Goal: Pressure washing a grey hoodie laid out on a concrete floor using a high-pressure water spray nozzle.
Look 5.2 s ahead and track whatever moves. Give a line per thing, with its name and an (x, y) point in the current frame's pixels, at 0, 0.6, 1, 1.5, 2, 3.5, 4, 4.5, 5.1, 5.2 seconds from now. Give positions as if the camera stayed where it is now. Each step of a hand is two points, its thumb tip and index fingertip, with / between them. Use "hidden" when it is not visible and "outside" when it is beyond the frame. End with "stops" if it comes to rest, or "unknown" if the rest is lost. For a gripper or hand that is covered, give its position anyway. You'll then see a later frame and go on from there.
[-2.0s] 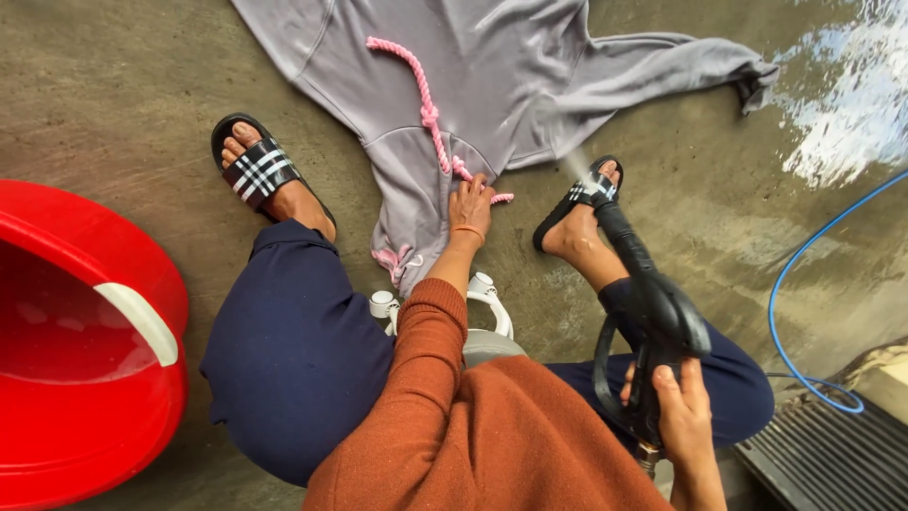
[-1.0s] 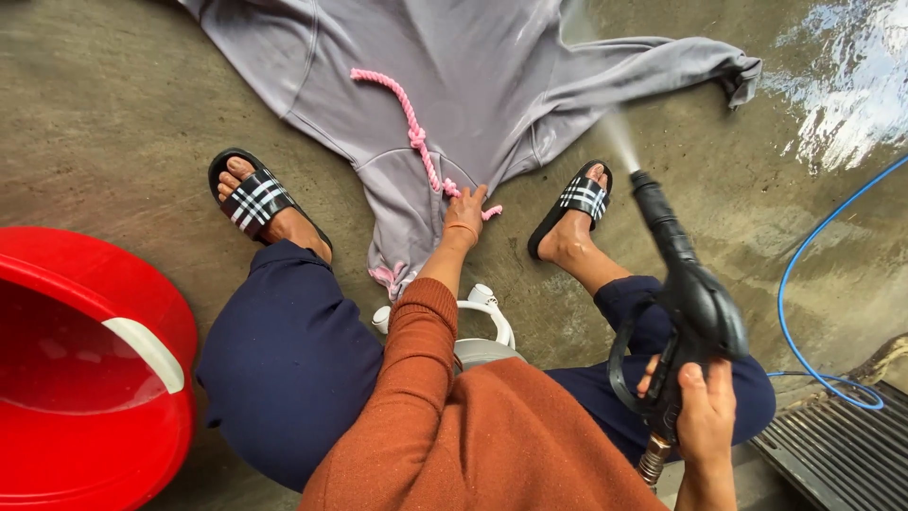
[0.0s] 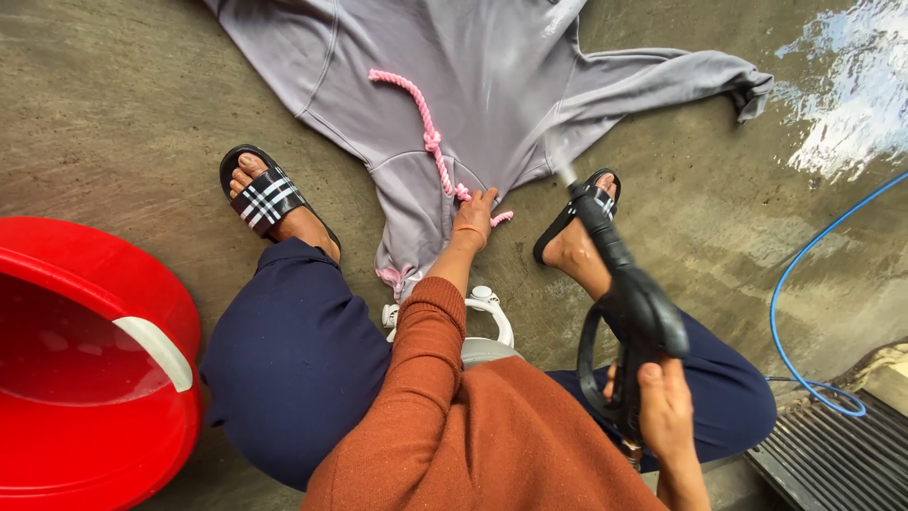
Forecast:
black pressure washer spray gun: (638, 302) (625, 287) (580, 273) (597, 267) (558, 273) (529, 281) (538, 243) (524, 217) (530, 215) (533, 214)
left hand: (483, 212)/(495, 192) (486, 214)/(497, 194) (487, 218)/(498, 197) (465, 189)/(466, 168) (425, 212)/(395, 182) (485, 246)/(440, 199) (447, 155)/(430, 134) (419, 165)/(419, 159) (453, 189)/(461, 172) (459, 192)/(463, 174)
right hand: (649, 364)/(642, 337) (636, 359)/(629, 322) (601, 327)/(592, 294) (618, 328)/(608, 301) (582, 342)/(573, 306) (560, 343)/(554, 309) (568, 301)/(563, 270) (566, 286)/(553, 254) (559, 268)/(552, 241) (562, 260)/(558, 236)

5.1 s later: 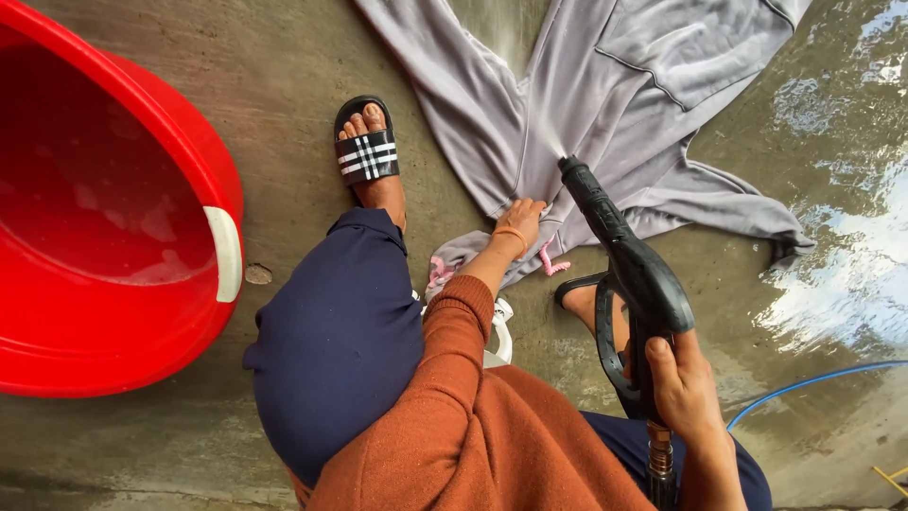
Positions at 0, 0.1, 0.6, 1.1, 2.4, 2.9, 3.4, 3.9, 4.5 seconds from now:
black pressure washer spray gun: (643, 281) (637, 281) (636, 287) (598, 287) (616, 300) (606, 295) (574, 272) (601, 291) (632, 267)
left hand: (530, 219)/(542, 207) (533, 223)/(543, 209) (534, 218)/(542, 206) (543, 215)/(534, 202) (530, 217)/(537, 208) (531, 221)/(533, 213) (542, 223)/(542, 198) (540, 224)/(525, 205) (528, 216)/(540, 187)
right hand: (654, 340)/(649, 313) (651, 334)/(649, 310) (656, 358)/(649, 329) (616, 350)/(608, 325) (639, 363)/(630, 346) (632, 369)/(615, 338) (596, 332)/(586, 307) (633, 369)/(621, 344) (646, 324)/(640, 301)

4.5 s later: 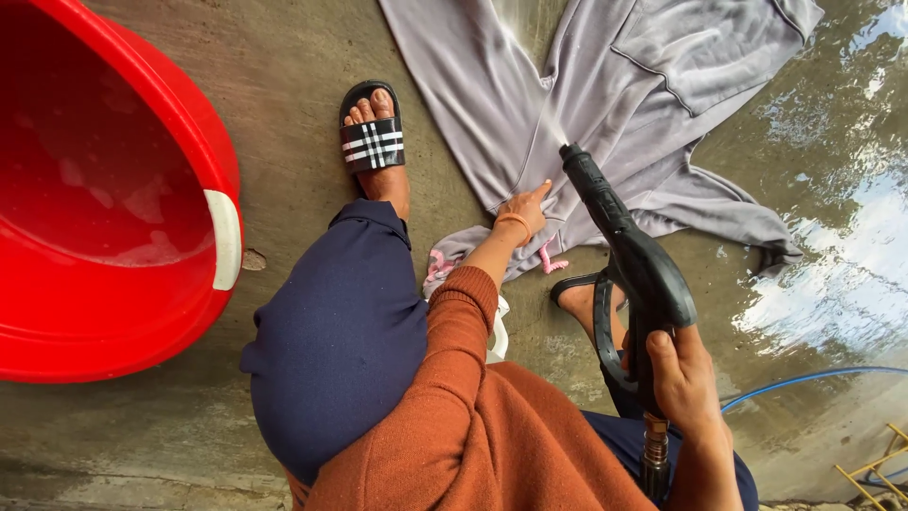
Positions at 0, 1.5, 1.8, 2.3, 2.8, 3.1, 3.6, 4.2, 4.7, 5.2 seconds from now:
black pressure washer spray gun: (644, 277) (705, 192) (688, 212) (677, 204) (687, 191) (668, 189) (659, 159) (624, 151) (542, 158) (542, 158)
grey hoodie with pink drawstring: (607, 136) (647, 108) (651, 101) (656, 73) (634, 105) (623, 113) (623, 113) (619, 100) (621, 88) (595, 51)
left hand: (534, 213)/(548, 183) outside (325, 9)/outside outside outside (406, 64)/(415, 36) (465, 99)/(477, 84) (496, 141)/(496, 143) outside (436, 43)/(431, 7)
right hand: (656, 335)/(650, 311) (664, 325)/(662, 294) (655, 332)/(657, 302) (653, 330)/(648, 302) (666, 327)/(659, 299) (646, 303)/(640, 273) (677, 306)/(666, 272) (677, 286)/(668, 263) (595, 222)/(618, 175) (490, 63)/(485, 38)

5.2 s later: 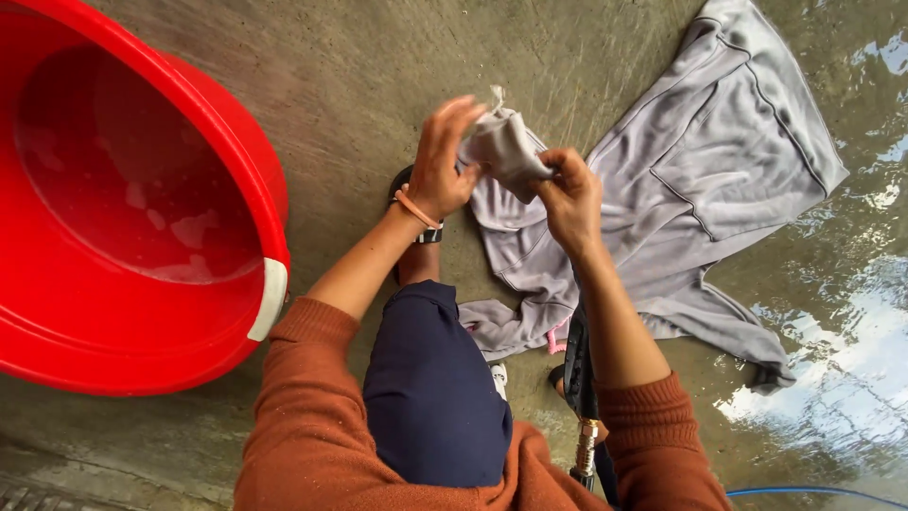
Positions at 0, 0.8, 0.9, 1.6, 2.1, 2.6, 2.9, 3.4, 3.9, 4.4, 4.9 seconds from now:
black pressure washer spray gun: (579, 358) (579, 358) (579, 358) (579, 358) (579, 358) (669, 364) (653, 380) (586, 362) (618, 369) (573, 344) (578, 350)
grey hoodie with pink drawstring: (636, 217) (640, 216) (644, 218) (645, 247) (637, 216) stops
left hand: (489, 160)/(492, 132) (353, 109)/(351, 116) (346, 100)/(345, 109) (515, 98)/(490, 55) (517, 176)/(525, 140) (492, 247)/(513, 236) (479, 266)/(509, 253) (477, 265)/(505, 257) (480, 256)/(499, 254) (486, 246)/(499, 244) (487, 235)/(497, 233)
right hand: (534, 181)/(534, 162) (442, 192)/(449, 163) (424, 193)/(435, 161) (661, 44)/(674, 65) (614, 356)/(657, 315) (669, 404)/(668, 377) (668, 430)/(662, 405) (637, 396)/(637, 357) (664, 426)/(655, 401) (631, 396)/(623, 371) (637, 398)/(632, 362)

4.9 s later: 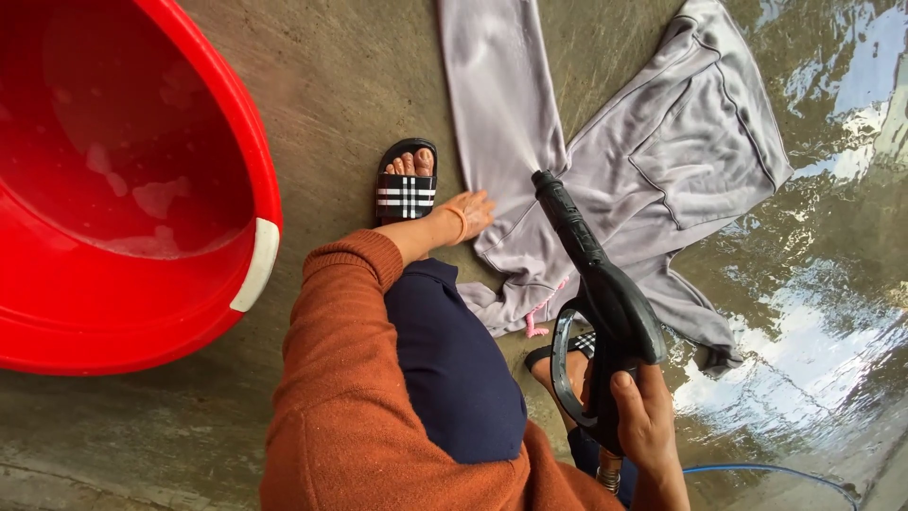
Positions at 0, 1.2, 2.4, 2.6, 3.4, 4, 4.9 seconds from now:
black pressure washer spray gun: (614, 301) (616, 224) (588, 254) (669, 306) outside outside outside
grey hoodie with pink drawstring: (609, 207) (609, 207) (609, 207) (609, 207) (609, 207) (591, 217) (590, 219)
left hand: (472, 221)/(481, 220) (478, 248)/(508, 215) (470, 227)/(507, 215) (471, 224)/(506, 213) (506, 261)/(524, 269) (492, 251)/(486, 249) (535, 324)/(556, 315)
right hand: (620, 376)/(615, 343) (649, 313)/(647, 270) (599, 342)/(594, 317) (656, 412)/(655, 367) outside/(626, 485) outside/(597, 498) outside/(618, 504)

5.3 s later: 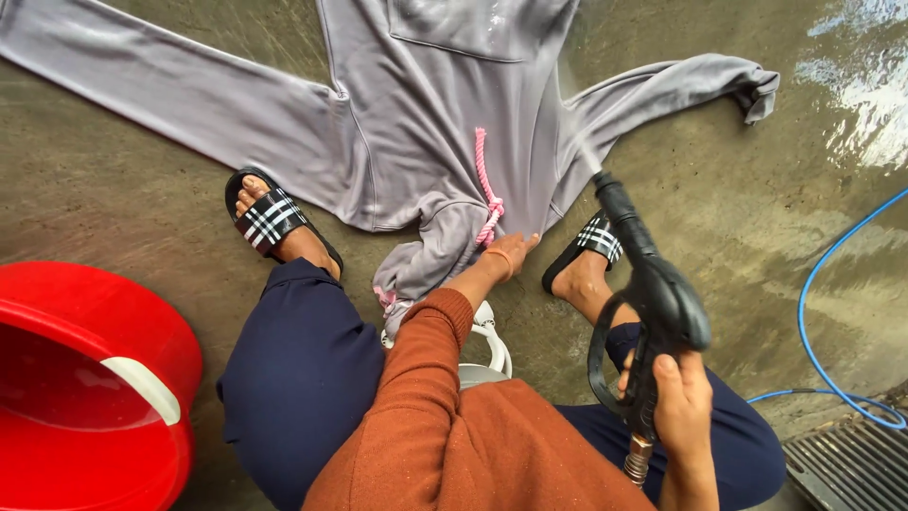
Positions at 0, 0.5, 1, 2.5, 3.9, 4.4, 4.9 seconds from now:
black pressure washer spray gun: (658, 292) (637, 244) (605, 234) (544, 240) (531, 283) (531, 276) (549, 272)
grey hoodie with pink drawstring: (454, 121) (460, 111) (460, 111) (481, 135) (472, 155) stops
left hand: (514, 260)/(535, 238) (499, 190)/(519, 165) (490, 210)/(517, 165) (474, 210)/(481, 208) (489, 239)/(512, 218) (501, 222)/(505, 206) (460, 154)/(426, 135)
right hand: (664, 358)/(658, 334) (630, 299)/(624, 270) (615, 292)/(608, 268) (545, 302)/(544, 272) (551, 357)/(550, 319) (548, 345)/(549, 312) (564, 342)/(567, 307)

